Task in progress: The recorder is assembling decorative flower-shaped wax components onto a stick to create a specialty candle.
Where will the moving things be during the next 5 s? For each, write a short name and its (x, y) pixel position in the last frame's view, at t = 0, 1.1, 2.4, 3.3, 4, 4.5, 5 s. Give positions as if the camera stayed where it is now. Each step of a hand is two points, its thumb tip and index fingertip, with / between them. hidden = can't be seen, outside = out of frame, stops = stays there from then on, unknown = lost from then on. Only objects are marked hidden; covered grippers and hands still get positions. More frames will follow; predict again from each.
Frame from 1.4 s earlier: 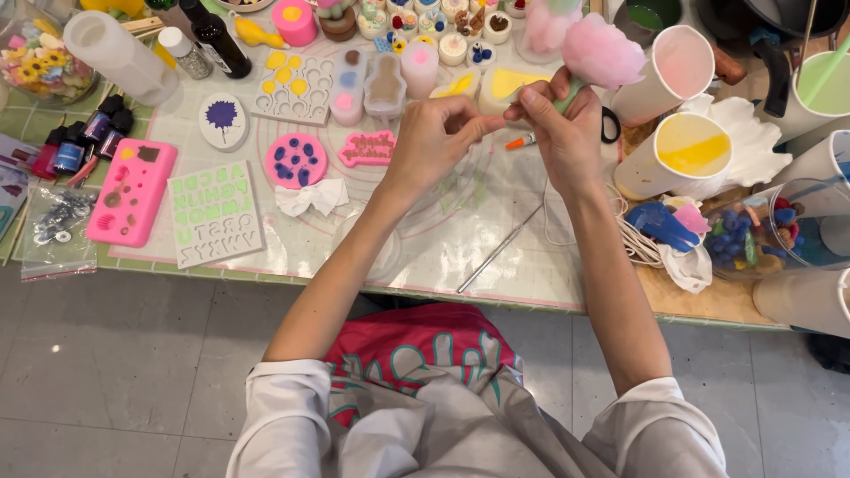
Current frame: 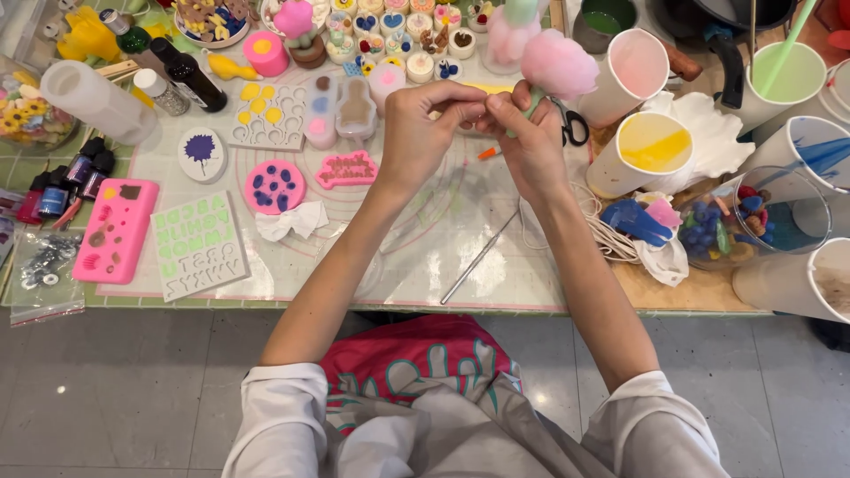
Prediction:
pink wax flower with green stem: (556, 70) (591, 97) (570, 65) (546, 51) (545, 48) (540, 44) (550, 44)
left hand: (474, 102)/(482, 94) outside outside (524, 68)/(520, 57) (526, 76)/(518, 63) (524, 70)/(521, 18) (546, 72)/(528, 4)
right hand: (497, 102)/(518, 106) (543, 97)/(529, 116) (554, 91)/(529, 86) (514, 95)/(502, 96) (513, 97)/(509, 106) (534, 81)/(501, 101) (554, 80)/(530, 106)

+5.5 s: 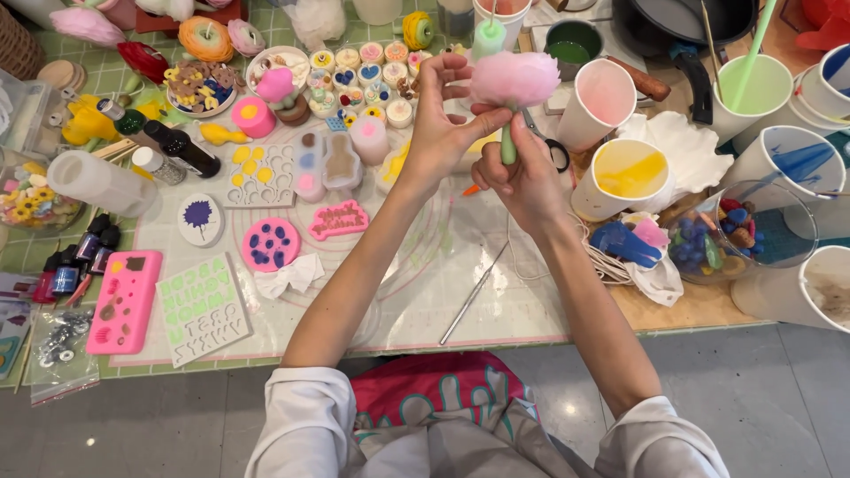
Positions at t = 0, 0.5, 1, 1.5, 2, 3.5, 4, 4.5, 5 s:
pink wax flower with green stem: (514, 85) (519, 73) (515, 77) (510, 76) (517, 76) (499, 76) (506, 71) (529, 73) (507, 92)
left hand: (506, 115)/(460, 59) (481, 149)/(471, 129) (456, 146)/(449, 133) (468, 150)/(460, 137) (486, 159)/(470, 159) (494, 168)/(471, 145) (472, 164)/(456, 168) (439, 156)/(469, 151) (427, 156)/(441, 159)
right hand: (524, 113)/(474, 111) (515, 106)/(479, 83) (512, 116)/(479, 98) (504, 117)/(479, 94) (509, 116)/(488, 105) (504, 117)/(472, 98) (518, 115)/(474, 91) (541, 120)/(485, 91) (521, 137)/(473, 105)

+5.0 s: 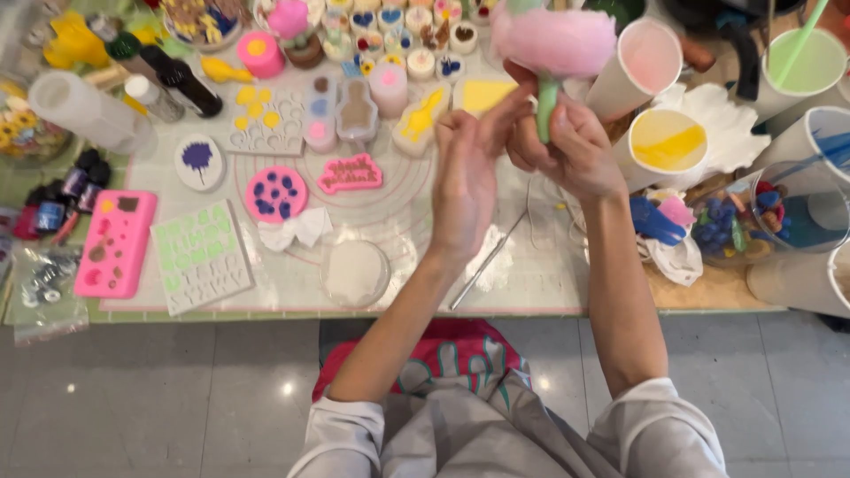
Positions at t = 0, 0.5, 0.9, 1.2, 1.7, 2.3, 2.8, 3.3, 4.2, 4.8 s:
pink wax flower with green stem: (558, 50) (549, 74) (544, 87) (537, 88) (536, 89) (536, 88) (536, 86) (538, 84) (529, 76) (542, 65)
left hand: (463, 116)/(476, 120) (423, 191)/(428, 183) (448, 203)/(454, 186) (452, 205)/(465, 188) (440, 196)/(459, 190) (429, 188)/(441, 182) (447, 180)/(450, 169) (444, 198)/(447, 192) (456, 126)/(444, 115) (472, 127)/(450, 109)
right hand: (568, 103)/(515, 63) (540, 85)/(529, 77) (531, 88)/(522, 75) (523, 90)/(514, 81) (524, 94)/(515, 81) (523, 95)/(515, 86) (524, 93)/(515, 88) (527, 90)/(517, 87) (479, 131)/(504, 116) (485, 123)/(514, 108)

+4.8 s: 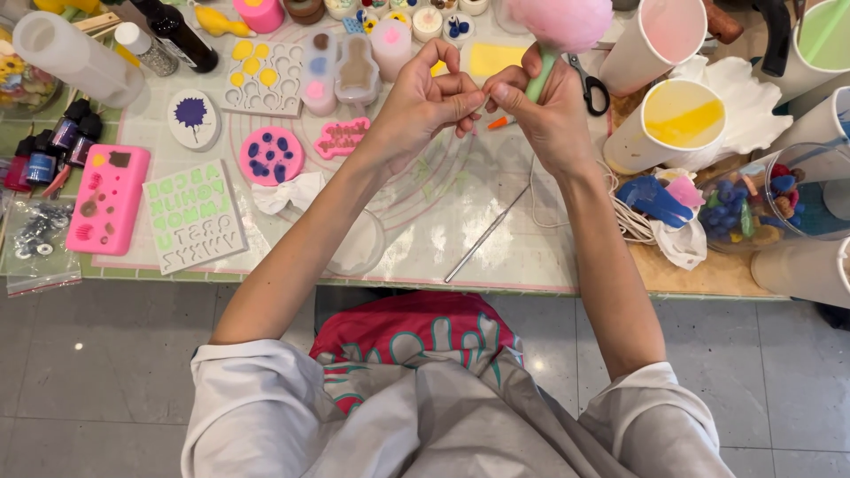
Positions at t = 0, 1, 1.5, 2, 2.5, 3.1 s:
pink wax flower with green stem: (559, 24) (574, 20) (578, 23) (571, 22) (571, 18) (611, 20)
tiny green wax sepal: (483, 96) (487, 88) (490, 73) (489, 69) (496, 66) (506, 62)
left hand: (479, 93)/(456, 73) (479, 89)/(465, 73) (486, 70)/(467, 41) (479, 53)/(456, 21) (467, 47)/(454, 26) (480, 75)/(487, 59)
right hand: (493, 89)/(526, 73) (506, 77)/(534, 70) (496, 80)/(534, 72) (500, 75)/(528, 73) (513, 74)/(532, 70) (515, 76)/(557, 66)

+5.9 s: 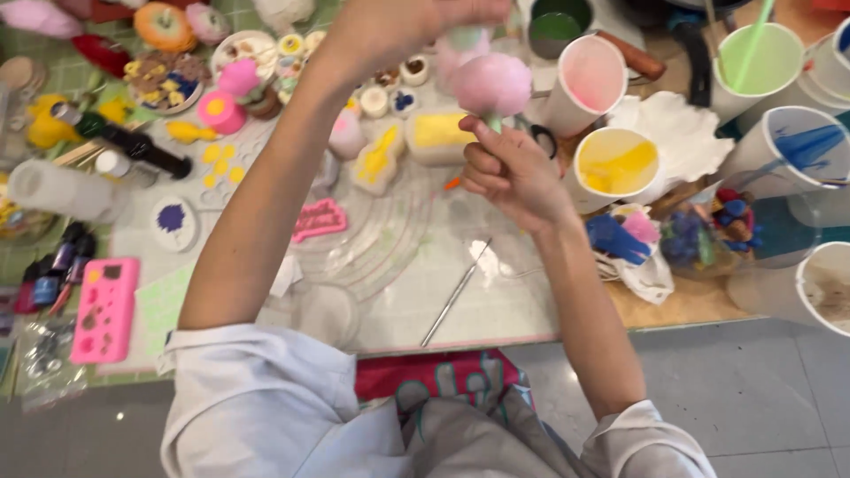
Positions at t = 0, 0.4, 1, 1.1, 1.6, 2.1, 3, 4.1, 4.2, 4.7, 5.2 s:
pink wax flower with green stem: (493, 88) (484, 90) (488, 92) (489, 92) (481, 93) (478, 88) (511, 71) (508, 74) (503, 72) (495, 74) (489, 75)
right hand: (492, 122)/(465, 128) (472, 140)/(476, 149) (468, 149)/(484, 160) (471, 147)/(487, 162) (491, 122)/(454, 141) (495, 118)/(445, 126) (490, 126)/(454, 86) (478, 133)/(472, 91) (475, 132)/(465, 87) (472, 134)/(461, 91) (475, 141)/(454, 108)

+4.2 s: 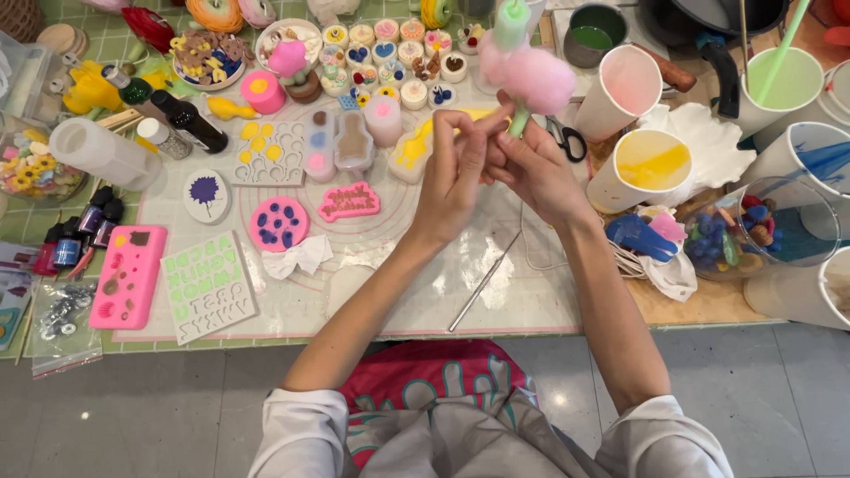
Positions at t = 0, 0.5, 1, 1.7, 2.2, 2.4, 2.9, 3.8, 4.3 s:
pink wax flower with green stem: (537, 85) (529, 86) (524, 87) (521, 85) (517, 87) (512, 88) (515, 92) (545, 90) (558, 90)
left hand: (495, 144)/(483, 138) (517, 179)/(502, 132) (525, 191)/(502, 142) (514, 192)/(486, 163) (532, 194)/(494, 167) (521, 191)/(487, 166) (511, 185)/(485, 159) (478, 160)/(477, 158) (501, 173)/(497, 146)
right hand: (507, 137)/(498, 97) (504, 138)/(494, 100) (506, 145)/(487, 116) (516, 142)/(476, 109) (509, 143)/(472, 111) (507, 144)/(474, 112) (505, 146)/(476, 113) (510, 146)/(495, 94) (529, 155)/(499, 87)

